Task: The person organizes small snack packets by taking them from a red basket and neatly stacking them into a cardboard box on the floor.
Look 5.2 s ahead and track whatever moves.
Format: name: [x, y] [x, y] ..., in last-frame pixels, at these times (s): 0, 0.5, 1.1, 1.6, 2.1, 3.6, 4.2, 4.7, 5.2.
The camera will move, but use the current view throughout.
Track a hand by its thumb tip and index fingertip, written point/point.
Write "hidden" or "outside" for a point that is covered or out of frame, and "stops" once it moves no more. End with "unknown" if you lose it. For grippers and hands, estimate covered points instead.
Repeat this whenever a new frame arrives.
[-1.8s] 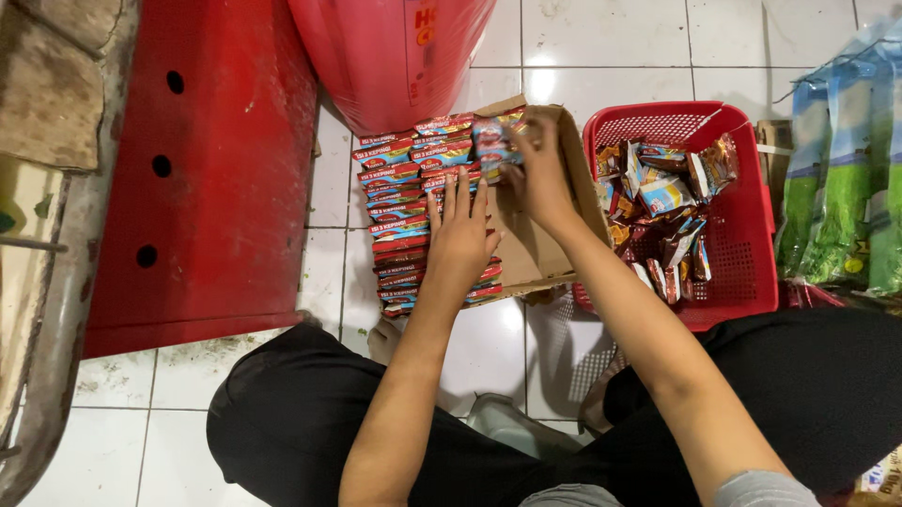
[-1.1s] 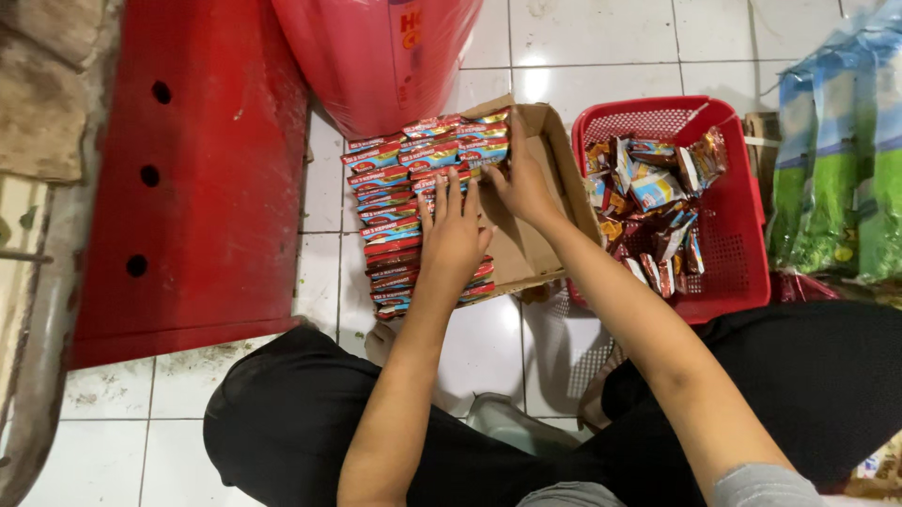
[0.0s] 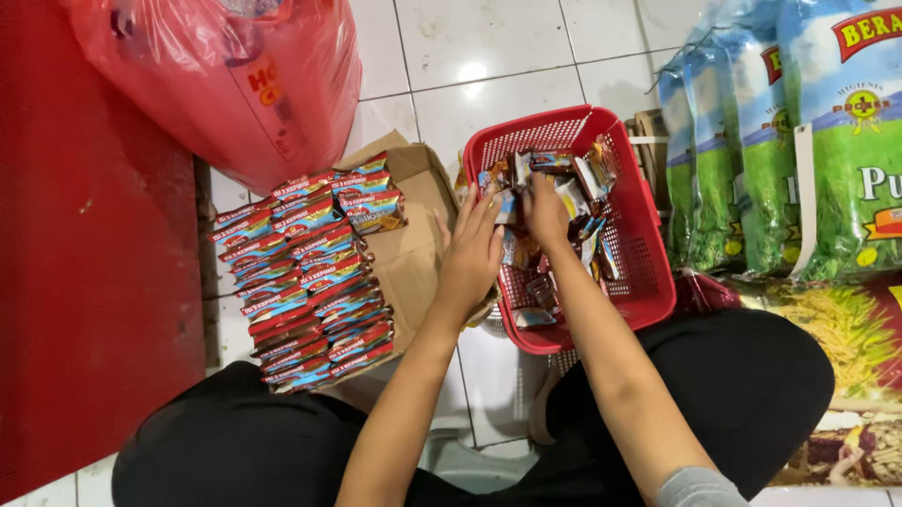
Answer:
red and blue Malkist snack packet: [496, 194] [495, 192] [507, 185] [454, 189] [478, 214] [478, 204] [339, 243] [356, 266] [386, 267]
red and blue Malkist snack packet: hidden hidden [559, 180] [563, 148] [488, 200] [473, 193] [310, 231] [337, 248] [365, 232]
red and blue Malkist snack packet: hidden hidden hidden hidden hidden [533, 209] [398, 199] [396, 201] [389, 202]
left hand: [500, 231]/[499, 198] [496, 236]/[505, 217] [510, 210]/[483, 175] [461, 201]/[449, 191] [457, 195]/[467, 173] [477, 218]/[446, 183] [315, 255]/[284, 237] [339, 267]/[306, 246] [364, 260]/[334, 232]
right hand: [527, 196]/[532, 177] [519, 201]/[515, 177] [546, 193]/[549, 186] [571, 162]/[610, 114] [505, 199]/[518, 170] [544, 220]/[551, 203] [409, 218]/[418, 193] [400, 214]/[419, 167] [385, 239]/[387, 210]

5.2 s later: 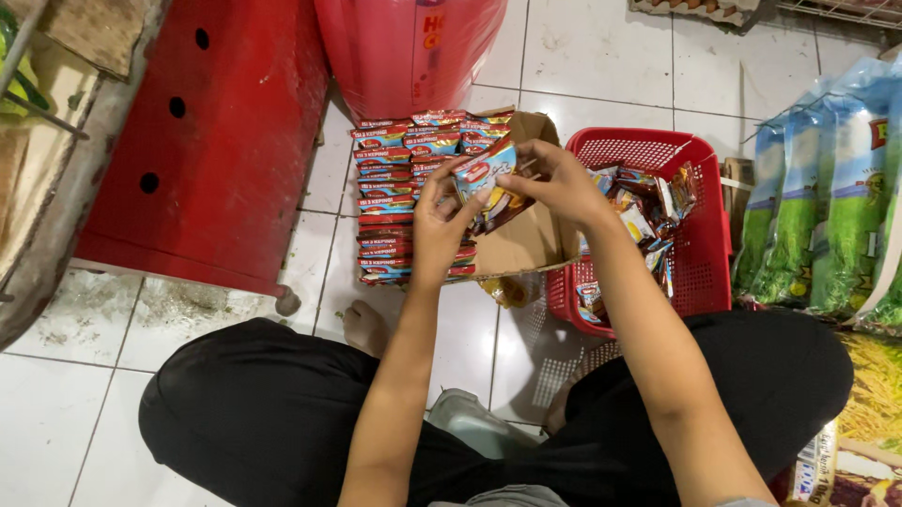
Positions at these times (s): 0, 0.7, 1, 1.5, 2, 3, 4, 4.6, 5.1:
red and blue Malkist snack packet: [496, 207] [443, 196] [449, 196] [495, 192] [499, 193] stops
left hand: [482, 193]/[461, 162] [425, 188]/[415, 177] [433, 190]/[425, 177] [479, 192]/[469, 162] [492, 212]/[471, 175] [496, 217]/[481, 173] [619, 220]/[634, 179] [613, 219]/[603, 177] [619, 190]/[595, 159]
right hand: [503, 183]/[507, 161] [500, 189]/[523, 178] [498, 185]/[517, 176] [501, 204]/[505, 178] [498, 211]/[523, 171] [502, 197]/[518, 168] [653, 195]/[699, 168] [649, 196]/[675, 186] [655, 176]/[656, 169]

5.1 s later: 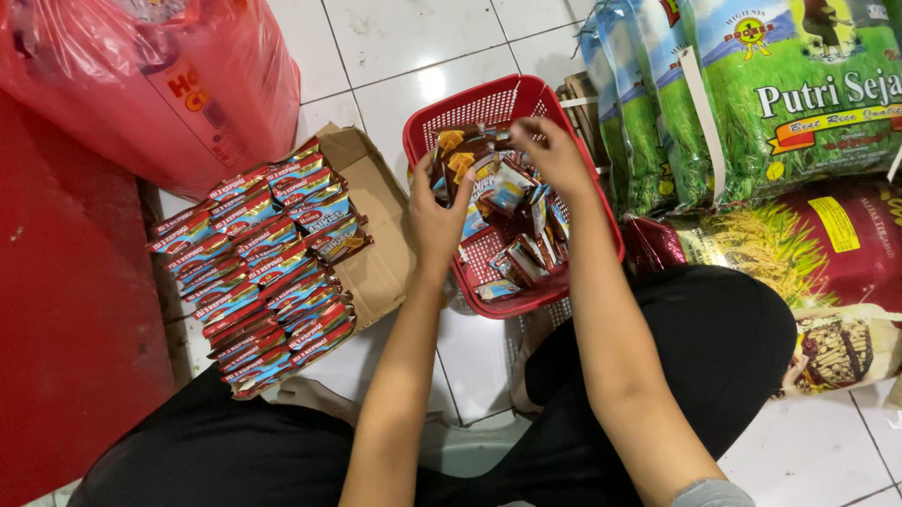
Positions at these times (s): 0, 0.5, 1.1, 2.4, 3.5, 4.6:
red and blue Malkist snack packet: [486, 172] [495, 165] [350, 181] [245, 326] [346, 219] [327, 207]
red and blue Malkist snack packet: [458, 152] [465, 141] [305, 196] [195, 358] [276, 281] [313, 258]
red and blue Malkist snack packet: [462, 180] [473, 173] [337, 214] [225, 368] [315, 313] [338, 312]
left hand: [473, 175]/[438, 151] [479, 171]/[443, 152] [316, 208]/[302, 201] [206, 359]/[200, 337] [278, 304]/[272, 298] [305, 307]/[293, 282]
right hand: [514, 135]/[516, 123] [518, 186]/[518, 172] [396, 188]/[381, 173] [256, 294]/[258, 296] [366, 241]/[367, 190] [339, 252]/[344, 234]

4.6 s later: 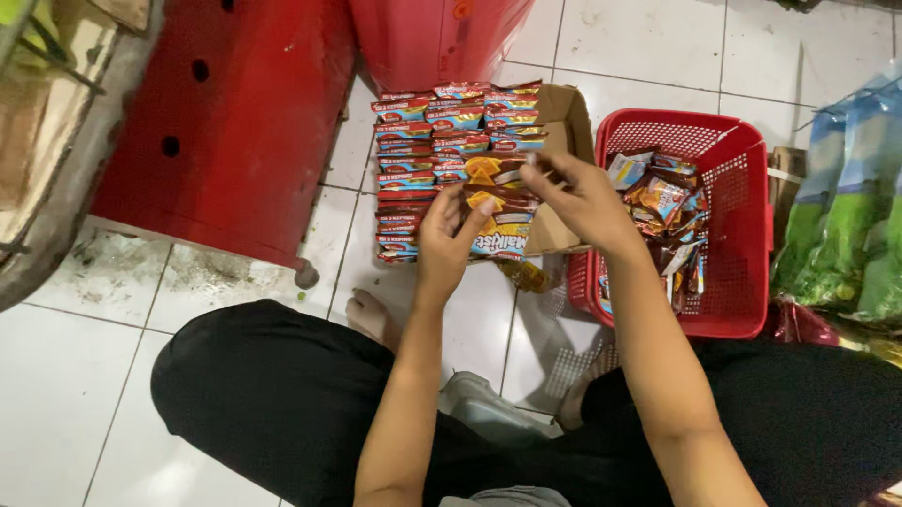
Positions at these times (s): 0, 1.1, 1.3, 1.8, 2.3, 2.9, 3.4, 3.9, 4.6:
red and blue Malkist snack packet: [498, 172] [511, 177] [511, 179] stops
red and blue Malkist snack packet: [498, 225] [458, 211] [459, 210] [489, 194] [531, 207] [514, 197] [528, 216] stops
red and blue Malkist snack packet: hidden hidden hidden hidden hidden hidden hidden [664, 237] [731, 177]
red and blue Malkist snack packet: hidden hidden hidden hidden hidden hidden hidden [606, 219] [666, 174]
left hand: [486, 203]/[478, 181] [440, 194]/[439, 188] [441, 194]/[439, 188] [454, 189]/[456, 183] [495, 210]/[483, 172] [507, 228]/[487, 177] [641, 245]/[660, 205] [621, 273]/[638, 240] [650, 223]/[668, 189]
right hand: [528, 176]/[530, 167] [517, 198]/[517, 167] [517, 197]/[537, 148] [523, 196]/[523, 164] [534, 211]/[528, 183] [505, 209]/[503, 171] [669, 246]/[692, 197] [624, 259]/[655, 233] [715, 201]/[743, 157]

